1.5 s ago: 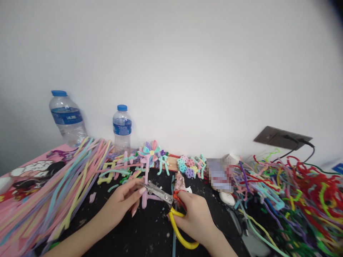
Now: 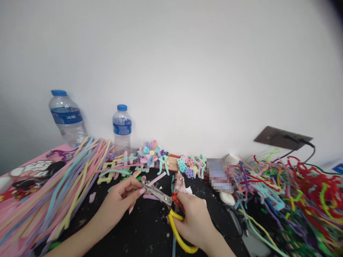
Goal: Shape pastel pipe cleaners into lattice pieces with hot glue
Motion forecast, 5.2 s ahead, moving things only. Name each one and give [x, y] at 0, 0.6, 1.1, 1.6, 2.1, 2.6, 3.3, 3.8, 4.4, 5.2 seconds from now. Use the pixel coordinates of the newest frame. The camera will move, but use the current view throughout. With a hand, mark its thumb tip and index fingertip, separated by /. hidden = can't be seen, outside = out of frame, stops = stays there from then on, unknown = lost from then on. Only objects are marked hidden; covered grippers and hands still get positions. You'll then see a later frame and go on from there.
scissors with yellow and red handles: [169, 203] [169, 206] [171, 203] [195, 176] [189, 174] [190, 176] stops
folded lilac pipe cleaner: [144, 188] [144, 189] [146, 188] [146, 187] [150, 196] [156, 213] [155, 208] [158, 202] [156, 205] [156, 207]
thin lilac pipe cleaner piece: [158, 178] [158, 178] [166, 191] stops
left hand: [145, 188]/[143, 192] [147, 188]/[142, 194] [147, 189]/[143, 193] [145, 187]/[145, 189] [150, 196]/[149, 194] [157, 211]/[156, 202] [155, 204]/[155, 204] [144, 186]/[133, 205] [153, 205]/[151, 201] [149, 206]/[153, 213]
right hand: [175, 215]/[179, 210] [172, 217]/[178, 214] [171, 212]/[180, 213] [200, 182]/[202, 174] [199, 182]/[193, 172] [161, 214]/[156, 210] [167, 209]/[162, 210] [172, 205]/[167, 205] [170, 207]/[165, 207] [170, 210]/[164, 210]

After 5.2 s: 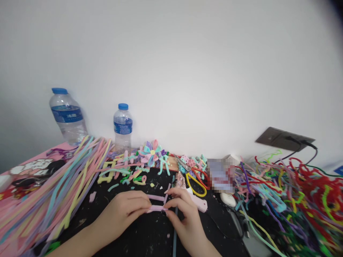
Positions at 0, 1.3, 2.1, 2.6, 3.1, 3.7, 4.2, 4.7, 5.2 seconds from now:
left hand: [149, 206]/[153, 214] [149, 207]/[152, 215] [151, 208]/[153, 218] [150, 206]/[152, 215] [148, 203]/[151, 210] [148, 200]/[150, 208] [147, 201]/[150, 208] [149, 204]/[152, 213] [144, 196]/[150, 192]
right hand: [170, 211]/[165, 211] [168, 213]/[163, 204] [169, 210]/[164, 212] [168, 211]/[164, 206] [176, 203]/[168, 203] [177, 203]/[171, 196] [178, 206]/[171, 208] [169, 207]/[164, 208] [167, 204]/[162, 205]

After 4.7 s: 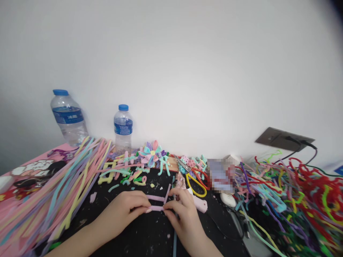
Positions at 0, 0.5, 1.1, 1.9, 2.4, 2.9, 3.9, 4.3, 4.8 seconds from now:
left hand: [150, 205]/[152, 213] [144, 196]/[150, 192] [144, 203]/[148, 208] [143, 201]/[147, 205] [143, 201]/[147, 206] [145, 192]/[146, 201] [129, 174]/[132, 166] [139, 185]/[143, 182] [110, 169]/[109, 162]
right hand: [169, 208]/[164, 208] [167, 205]/[162, 205] [164, 206]/[159, 205] [168, 204]/[167, 196] [169, 203]/[162, 202] [185, 194]/[180, 192] [183, 192]/[180, 194] [174, 198]/[167, 197] [177, 197]/[175, 202]

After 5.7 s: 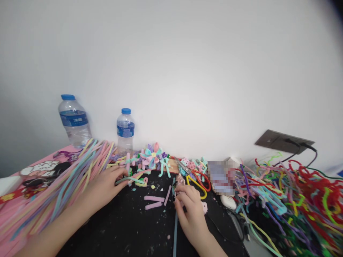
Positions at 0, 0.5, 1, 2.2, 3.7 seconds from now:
pink pipe cleaner: hidden hidden [122, 176] [149, 196] [153, 242]
left hand: [129, 179]/[128, 177] [131, 183]/[134, 182] [126, 171]/[122, 179] [151, 190]/[149, 201] outside
right hand: [179, 198]/[176, 203] [178, 199]/[174, 204] [178, 198]/[175, 205] [165, 211]/[160, 212] [155, 228]/[159, 226]

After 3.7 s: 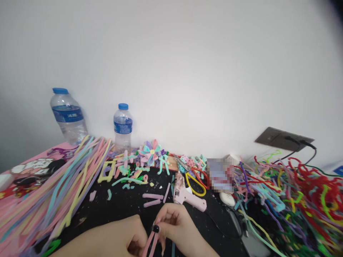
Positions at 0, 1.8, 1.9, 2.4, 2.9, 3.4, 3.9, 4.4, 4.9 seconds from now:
pink pipe cleaner: [152, 241] [151, 240] [154, 225] [155, 204] [149, 210] [149, 211] [149, 210] [152, 203] [155, 203]
left hand: outside outside [150, 242]/[141, 247] [149, 202]/[152, 207] [143, 209]/[143, 215] [137, 210]/[141, 203] [137, 207]/[139, 212] [142, 200]/[145, 202] [143, 199]/[144, 205]
right hand: [154, 227]/[158, 224] [154, 223]/[159, 223] [163, 205]/[166, 210] [166, 201]/[169, 206] [163, 210]/[156, 215] [163, 215]/[158, 207] [165, 209]/[161, 214] [170, 204]/[163, 206] [167, 207]/[163, 203]

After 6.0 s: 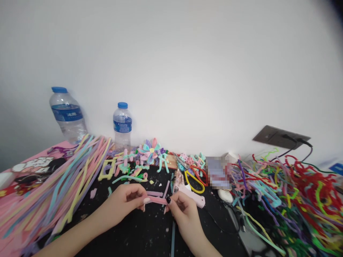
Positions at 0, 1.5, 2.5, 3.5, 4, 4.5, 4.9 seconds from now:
pink pipe cleaner: [157, 201] [152, 213] [155, 203] [146, 178] [141, 173] [147, 179] [147, 186]
pale pink hot glue gun: [184, 191] [184, 191] [184, 191] [181, 189] [188, 184] [181, 193] [179, 195]
left hand: [149, 197]/[145, 204] [151, 221]/[143, 225] [151, 201]/[148, 209] [141, 179]/[139, 188] [137, 177]/[138, 180] [142, 183]/[144, 189] [143, 185]/[147, 191]
right hand: [168, 198]/[168, 210] [173, 197]/[172, 206] [177, 192]/[178, 202] [188, 198]/[185, 186] [184, 189]/[182, 179] [172, 196]/[172, 188] [168, 199]/[168, 195]

